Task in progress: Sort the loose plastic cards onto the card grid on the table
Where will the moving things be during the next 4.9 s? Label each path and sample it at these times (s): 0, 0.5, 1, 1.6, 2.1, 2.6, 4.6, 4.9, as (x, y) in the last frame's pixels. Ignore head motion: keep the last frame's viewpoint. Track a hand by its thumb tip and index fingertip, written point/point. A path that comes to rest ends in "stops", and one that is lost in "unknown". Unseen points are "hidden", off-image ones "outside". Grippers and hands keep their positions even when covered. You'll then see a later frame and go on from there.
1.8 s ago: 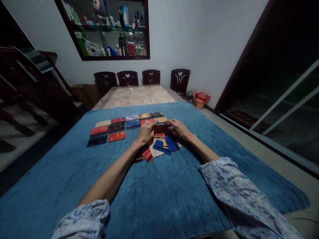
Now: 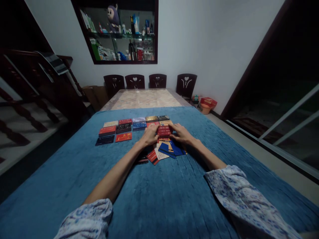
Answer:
dark red plastic card: (164, 131) (163, 132) (158, 133) (146, 132) (137, 129) (130, 126) (122, 122) (123, 122)
left hand: (157, 135)/(161, 127) (156, 137)/(159, 129) (151, 138)/(155, 132) (141, 137)/(144, 132) (132, 135)/(136, 128) (126, 131)/(129, 126) (121, 126)/(123, 125) (121, 126)/(124, 122)
right hand: (170, 135)/(166, 125) (169, 137)/(165, 127) (164, 138)/(161, 130) (154, 137)/(153, 131) (146, 133)/(144, 128) (139, 130)/(137, 125) (131, 124)/(128, 123) (131, 123)/(128, 123)

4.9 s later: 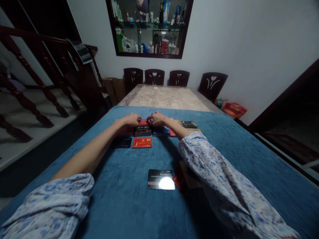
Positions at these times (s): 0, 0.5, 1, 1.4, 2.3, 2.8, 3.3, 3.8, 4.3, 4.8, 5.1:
dark blue plastic card: (210, 172) (210, 172) (210, 172) (210, 172) (215, 174) (217, 176) (213, 172) (213, 170) (214, 172) (211, 169) (207, 166)
left hand: (138, 126)/(142, 121) (143, 120)/(144, 122) (153, 126)/(154, 129) (161, 134)/(164, 135) (198, 163)/(202, 164) (200, 172)/(205, 174) (196, 168)/(202, 169) (207, 175)/(197, 167) (204, 173)/(197, 169) (197, 164)/(191, 167) (195, 157)/(191, 162)
right hand: (151, 124)/(146, 122) (158, 122)/(155, 123) (168, 124)/(165, 126) (181, 132)/(178, 134) (214, 159)/(205, 158) (215, 163)/(202, 158) (215, 164)/(205, 160) (212, 167)/(208, 162) (211, 169)/(203, 161) (210, 165)/(204, 160) (210, 158)/(204, 156)

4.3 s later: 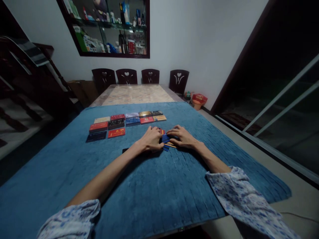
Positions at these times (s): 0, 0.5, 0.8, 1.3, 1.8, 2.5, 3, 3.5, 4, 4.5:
dark blue plastic card: (166, 139) (163, 137) (161, 136) (159, 131) (158, 131) (158, 130) (158, 130) (156, 131) (151, 128) (143, 127)
left hand: (163, 144)/(160, 143) (158, 139)/(156, 142) (156, 134)/(155, 139) (151, 133)/(157, 130) (149, 133)/(156, 126) (149, 134)/(155, 125) (151, 135)/(155, 125) (151, 135)/(153, 126) (146, 133)/(148, 126) (137, 131)/(140, 124)
right hand: (169, 140)/(165, 137) (167, 137)/(165, 136) (167, 133)/(165, 134) (167, 130)/(164, 128) (168, 132)/(162, 127) (166, 133)/(160, 124) (163, 135)/(160, 125) (161, 134)/(158, 126) (157, 133)/(154, 124) (149, 130)/(146, 122)

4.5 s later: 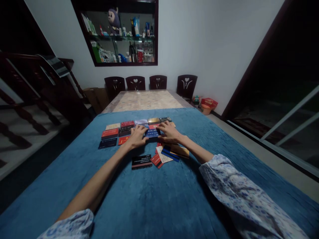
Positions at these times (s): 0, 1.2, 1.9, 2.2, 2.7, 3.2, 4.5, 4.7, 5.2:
dark blue plastic card: (152, 133) (141, 127) (141, 127) (141, 127) (141, 127) (140, 127) (143, 127) stops
left hand: (147, 138)/(149, 130) (136, 133)/(139, 128) (137, 132)/(139, 128) (137, 132)/(139, 128) (137, 133)/(138, 129) (137, 133)/(137, 130) (141, 129)/(143, 128) (145, 131)/(148, 131) (162, 137)/(165, 139)
right hand: (159, 137)/(155, 129) (147, 131)/(146, 126) (147, 131)/(145, 125) (147, 132)/(144, 126) (148, 132)/(145, 126) (148, 132)/(145, 126) (152, 130)/(149, 127) (158, 129)/(155, 129) (173, 135)/(172, 136)

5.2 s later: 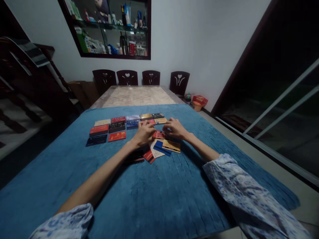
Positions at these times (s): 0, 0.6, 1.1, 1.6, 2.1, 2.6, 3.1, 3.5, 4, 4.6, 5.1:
gold plastic card: (171, 146) (172, 146) (171, 146) (172, 144) (171, 142) (173, 139) (173, 136) (173, 136) (172, 136) (171, 134) (168, 130)
left hand: (154, 133)/(157, 135) (165, 144)/(166, 146) (165, 147)/(165, 149) (166, 146)/(170, 145) (163, 141)/(169, 142) (163, 137)/(167, 140) (163, 138)/(170, 132) (163, 139)/(169, 132) (163, 138)/(169, 130) (163, 138)/(168, 130) (161, 135)/(164, 128)
right hand: (165, 131)/(164, 132) (175, 142)/(174, 141) (175, 153)/(174, 146) (177, 147)/(176, 148) (177, 141)/(176, 143) (179, 136)/(176, 134) (179, 138)/(175, 134) (178, 141)/(174, 132) (178, 140)/(174, 130) (176, 138)/(174, 129) (174, 134)/(171, 127)

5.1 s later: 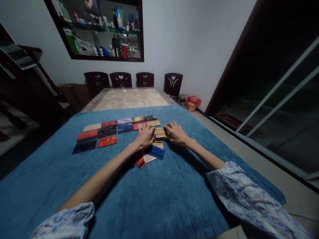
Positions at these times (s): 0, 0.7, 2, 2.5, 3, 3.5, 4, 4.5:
gold plastic card: (160, 133) (155, 125) stops
left hand: (153, 138)/(156, 131) (149, 129)/(151, 126) (149, 127)/(151, 124) (150, 127)/(151, 125) (150, 125)/(152, 124) (150, 133)/(152, 132) (149, 145)/(152, 144) (149, 154)/(154, 150)
right hand: (166, 137)/(163, 130) (160, 127)/(158, 123) (159, 125)/(157, 124) (159, 126)/(157, 123) (160, 125)/(157, 119) (163, 129)/(160, 130) (161, 138)/(159, 140) (159, 144)/(158, 145)

